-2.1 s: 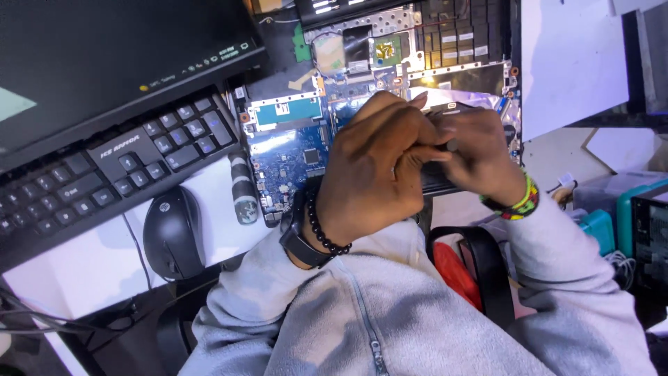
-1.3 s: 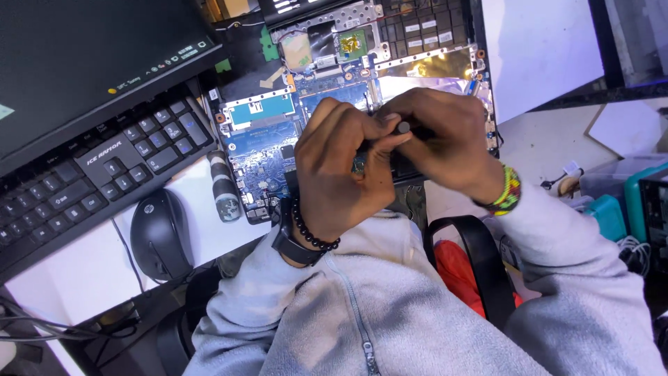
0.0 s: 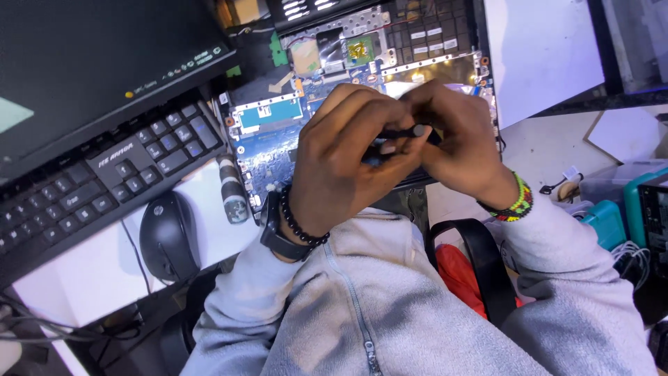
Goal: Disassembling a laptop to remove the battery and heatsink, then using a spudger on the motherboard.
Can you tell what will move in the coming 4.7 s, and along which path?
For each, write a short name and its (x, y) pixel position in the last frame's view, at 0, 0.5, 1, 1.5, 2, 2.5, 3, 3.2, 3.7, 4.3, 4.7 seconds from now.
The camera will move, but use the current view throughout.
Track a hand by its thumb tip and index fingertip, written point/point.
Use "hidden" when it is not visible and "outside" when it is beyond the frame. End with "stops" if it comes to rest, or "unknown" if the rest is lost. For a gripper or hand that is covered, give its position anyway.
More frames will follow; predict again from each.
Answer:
black precision screwdriver: (413, 132) (401, 139) (409, 136) (400, 130) (448, 110) (463, 122) (456, 158) (442, 189) (506, 111) outside outside
left hand: (424, 132)/(406, 125) (424, 148)/(405, 126) (409, 142)/(415, 120) (405, 139)/(407, 103) (358, 144)/(377, 117) (366, 147)/(374, 136) (402, 155)/(404, 147) (408, 159)/(408, 155) (413, 174)/(410, 161) (315, 196)/(325, 195) (304, 181)/(316, 175)
right hand: (389, 133)/(397, 117) (394, 136)/(384, 118) (402, 138)/(388, 116) (393, 137)/(390, 127) (413, 131)/(412, 115) (427, 141)/(429, 124) (439, 152)/(441, 148) (423, 164)/(423, 161) (498, 82)/(484, 85) outside outside

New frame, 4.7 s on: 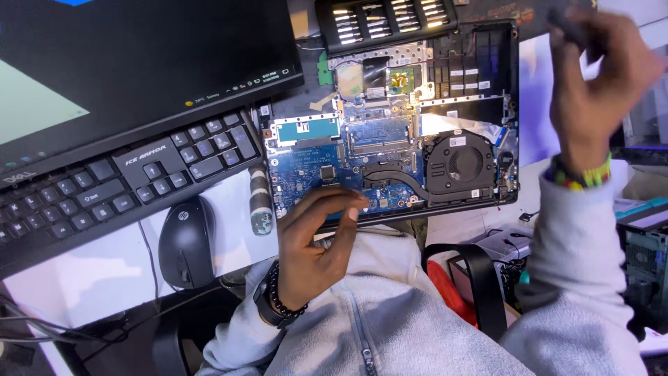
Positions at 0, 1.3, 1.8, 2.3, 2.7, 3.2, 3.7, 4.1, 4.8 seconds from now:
black precision screwdriver: (568, 27) (416, 170) (408, 167) (402, 176) (392, 180) (389, 181) (395, 158) (401, 154) (383, 176)
left hand: (352, 208)/(364, 203) (346, 208)/(348, 197) stops
right hand: (565, 35)/(564, 35) (401, 178)/(422, 153) (395, 173)/(412, 154) (376, 176)/(390, 159) (372, 178)/(374, 169) (359, 180)/(377, 168) (363, 168)/(367, 162) (370, 165)/(374, 158) (361, 174)/(359, 179)

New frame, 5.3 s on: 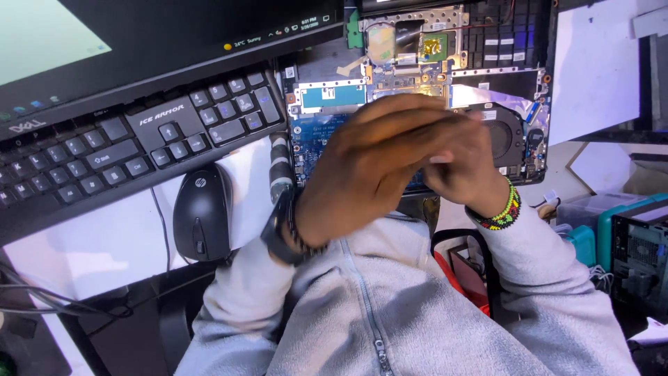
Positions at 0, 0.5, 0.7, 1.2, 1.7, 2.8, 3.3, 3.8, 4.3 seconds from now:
black precision screwdriver: (417, 141) (416, 143) (416, 144) hidden hidden (421, 155) (424, 150) (431, 124) (494, 128)
left hand: (429, 145)/(461, 129) (388, 135)/(432, 118) (400, 140)/(428, 127) (405, 131)/(417, 111) (418, 158)/(448, 141) (457, 155)/(434, 136) (458, 157)/(423, 136) (412, 132)/(400, 68) (388, 148)/(403, 143)
right hand: (430, 153)/(430, 153) (417, 141)/(425, 145) (406, 150)/(411, 146) (417, 149)/(414, 149) (432, 150)/(408, 137) (427, 164)/(418, 134) (423, 154)/(399, 116) (417, 133)/(408, 128) (463, 135)/(463, 125)

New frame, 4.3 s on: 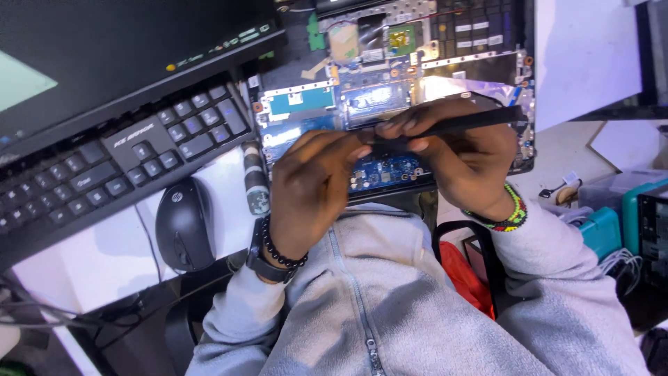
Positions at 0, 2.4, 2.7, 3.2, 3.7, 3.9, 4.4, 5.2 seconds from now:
black precision screwdriver: (451, 124) hidden (641, 109) (525, 158) (485, 141) (484, 120) (505, 131) (499, 101)
left hand: (348, 152)/(364, 145) (350, 167)/(349, 162) (362, 177)/(361, 172) (402, 203)/(399, 201) (373, 184)/(384, 181) (373, 184)/(383, 181) (372, 184)/(383, 180) (382, 186)/(390, 182)

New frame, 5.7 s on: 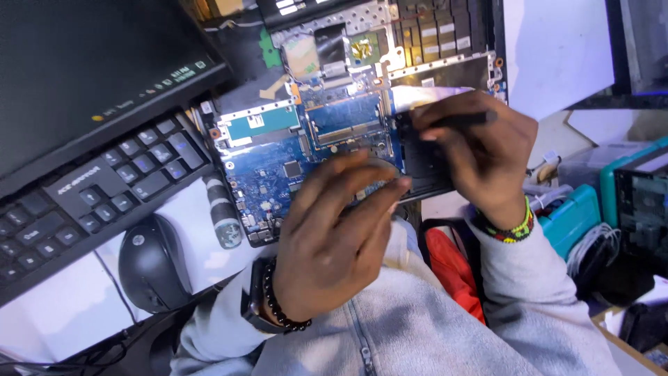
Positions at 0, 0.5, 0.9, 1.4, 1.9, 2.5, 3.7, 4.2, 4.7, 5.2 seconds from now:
black precision screwdriver: (454, 121) hidden hidden hidden (473, 108) (466, 113) (460, 123) (464, 112) (460, 114) (455, 115)
left hand: (389, 196)/(401, 175) (466, 134)/(504, 124) (487, 120)/(489, 105) (498, 125)/(478, 114) (499, 115)/(468, 124) (515, 128)/(496, 67) (515, 140)/(465, 122) (483, 125)/(491, 103) (481, 124)/(504, 98) (492, 134)/(482, 51)
right hand: (436, 118)/(426, 130) (460, 139)/(460, 139) (458, 122)/(443, 109) (448, 134)/(443, 145) (449, 112)/(447, 121) (456, 119)/(453, 131) (430, 134)/(436, 98) (430, 131)/(441, 126) (444, 122)/(427, 122) (473, 126)/(428, 123)

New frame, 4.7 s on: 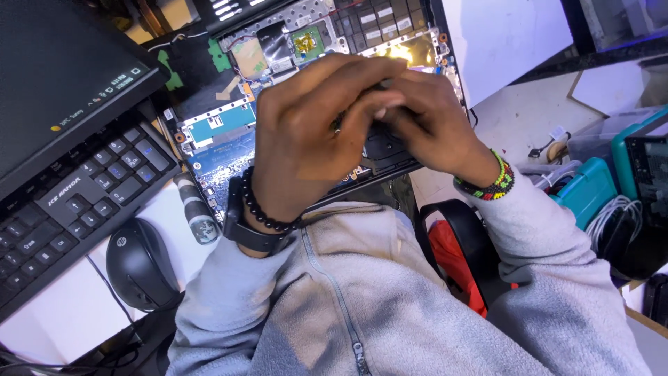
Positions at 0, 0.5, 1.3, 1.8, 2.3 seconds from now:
black precision screwdriver: (382, 86) (378, 87) (484, 43) (424, 71) (408, 62)
left hand: (386, 90)/(397, 60) (396, 97)/(363, 18) (355, 111)/(350, 71) (376, 113)/(391, 72) (343, 110)/(352, 38)
right hand: (383, 99)/(367, 101) (390, 95)/(361, 100) (457, 82)/(449, 73) (394, 104)/(386, 124) (377, 90)/(373, 91)

